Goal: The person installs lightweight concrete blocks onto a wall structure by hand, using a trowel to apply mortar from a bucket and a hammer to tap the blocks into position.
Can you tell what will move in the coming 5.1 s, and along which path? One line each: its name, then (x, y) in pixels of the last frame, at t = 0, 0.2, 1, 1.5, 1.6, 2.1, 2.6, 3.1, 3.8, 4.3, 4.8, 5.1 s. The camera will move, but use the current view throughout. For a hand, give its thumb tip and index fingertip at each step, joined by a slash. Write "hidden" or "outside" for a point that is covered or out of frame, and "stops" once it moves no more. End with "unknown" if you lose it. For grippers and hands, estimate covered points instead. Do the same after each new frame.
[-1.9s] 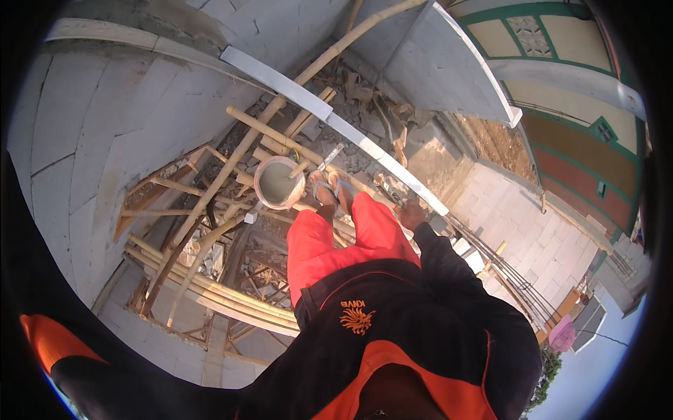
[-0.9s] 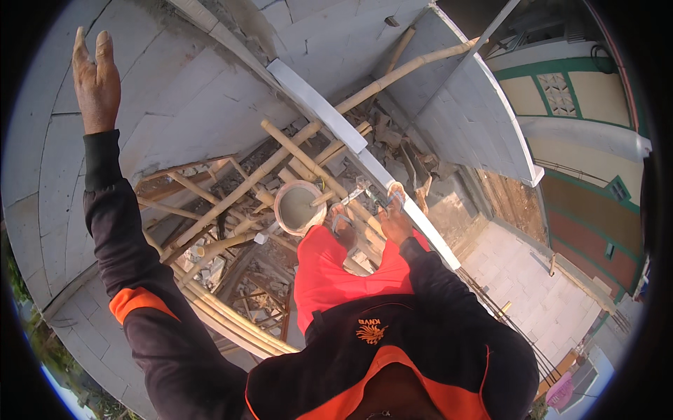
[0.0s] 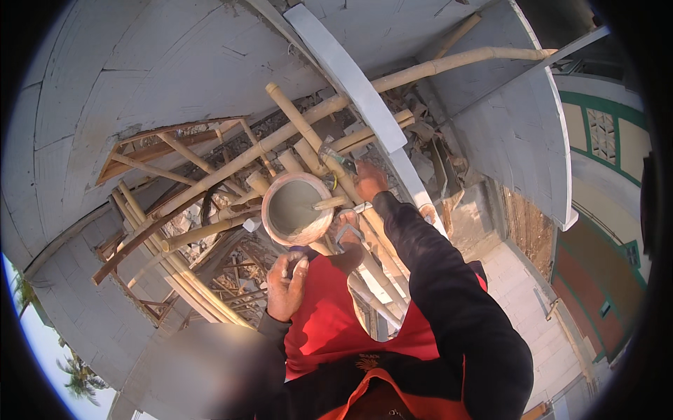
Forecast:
hammer with dark grip: (340, 161) (341, 151) (378, 180) (381, 242) (381, 241) (383, 232) stops
left hand: (302, 265)/(300, 259) (277, 223)/(276, 217) (269, 166)/(266, 157) (268, 173)/(263, 166) (269, 171)/(264, 165) (276, 167)/(272, 163) (291, 166)/(287, 159) (293, 160)/(290, 152) (337, 159)/(333, 147) (357, 169)/(351, 157) (382, 164)/(381, 149) (390, 150)/(392, 129)
right hand: (355, 177)/(358, 161) (356, 166)/(362, 154) (393, 184)/(394, 175) (389, 235)/(384, 231) (386, 232)/(382, 229) (364, 213)/(364, 204) (336, 51)/(345, 40) (336, 53)/(344, 43) (340, 52)/(346, 43) (343, 50)/(352, 40) stops

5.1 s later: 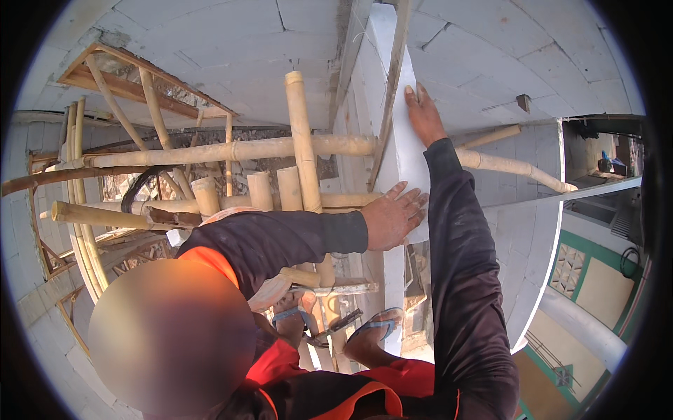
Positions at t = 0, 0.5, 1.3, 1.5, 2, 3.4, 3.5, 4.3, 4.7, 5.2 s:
left hand: (404, 237)/(419, 213) (400, 231)/(409, 210) (394, 219)/(409, 204) (389, 216)/(410, 202) (383, 217)/(410, 203) (395, 172)/(397, 178) (396, 171)/(398, 177) (404, 179)/(393, 187) (399, 179)/(387, 185) (402, 181)/(393, 189)
right hand: (408, 87)/(418, 85) (407, 87)/(417, 84) (413, 114)/(415, 111) (409, 119)/(415, 113) (411, 124)/(412, 118) (418, 143)/(414, 140) (419, 142)/(415, 139) (419, 143)/(418, 140) (417, 144)/(417, 140) (424, 142)/(419, 140)

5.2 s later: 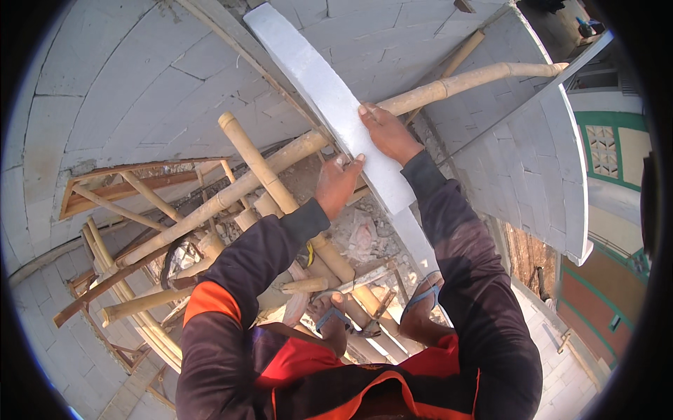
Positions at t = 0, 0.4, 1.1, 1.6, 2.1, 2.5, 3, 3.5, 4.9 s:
large white notched concrete block: (336, 107) (336, 107) (335, 126) (332, 123) (326, 115) (325, 103) (374, 114) (460, 171) (181, 367)
left hand: (361, 156)/(359, 167) (362, 160)/(359, 168) (371, 169)/(357, 160) (379, 162)/(369, 159) (376, 164)/(363, 160) (361, 191)/(352, 181) (366, 205)/(364, 203) (310, 209)/(290, 157) unknown
right hand: (362, 108)/(365, 105) (362, 111)/(365, 106) (335, 121)/(347, 83) (340, 109)/(358, 78) (338, 117)/(350, 69) (341, 111)/(352, 67) (383, 103)/(399, 59) (530, 200)/(538, 121) (285, 234)/(251, 223)

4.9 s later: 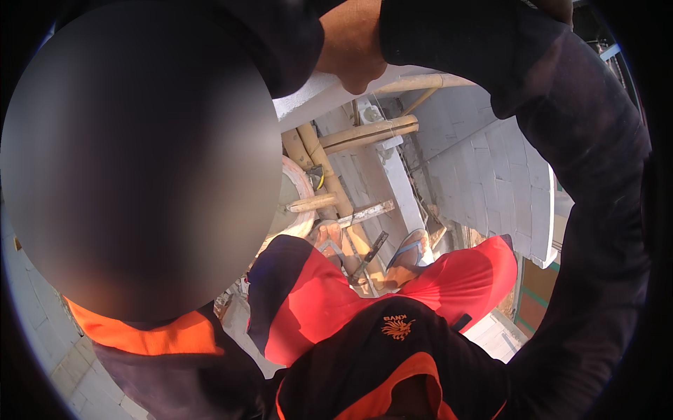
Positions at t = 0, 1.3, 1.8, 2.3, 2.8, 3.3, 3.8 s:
large white notched concrete block: (316, 92) (231, 48) (203, 66) (183, 80) (170, 92) (162, 102) (170, 91)
wooden-handled mortar trowel: hidden (288, 213) (306, 211) (309, 234) (331, 233) (328, 237) (355, 185)
right hand: (352, 101)/(321, 94) (310, 217)/(312, 211) (349, 220)/(346, 212) (348, 246)/(341, 237) (378, 243)/(370, 231) (368, 243)/(365, 241) (396, 208)/(388, 207)

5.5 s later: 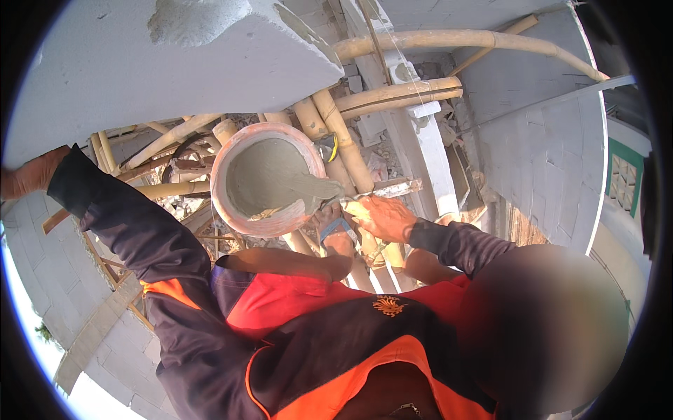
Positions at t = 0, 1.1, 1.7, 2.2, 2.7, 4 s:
wooden-handled mortar trowel: (336, 199) (436, 79) (451, 64) (443, 73) (433, 74) (439, 77)
right hand: (365, 221)/(364, 206) (457, 91)/(454, 80) (465, 91)/(466, 80) (464, 92)/(466, 84) (454, 87)/(456, 79) (461, 92)/(463, 81)

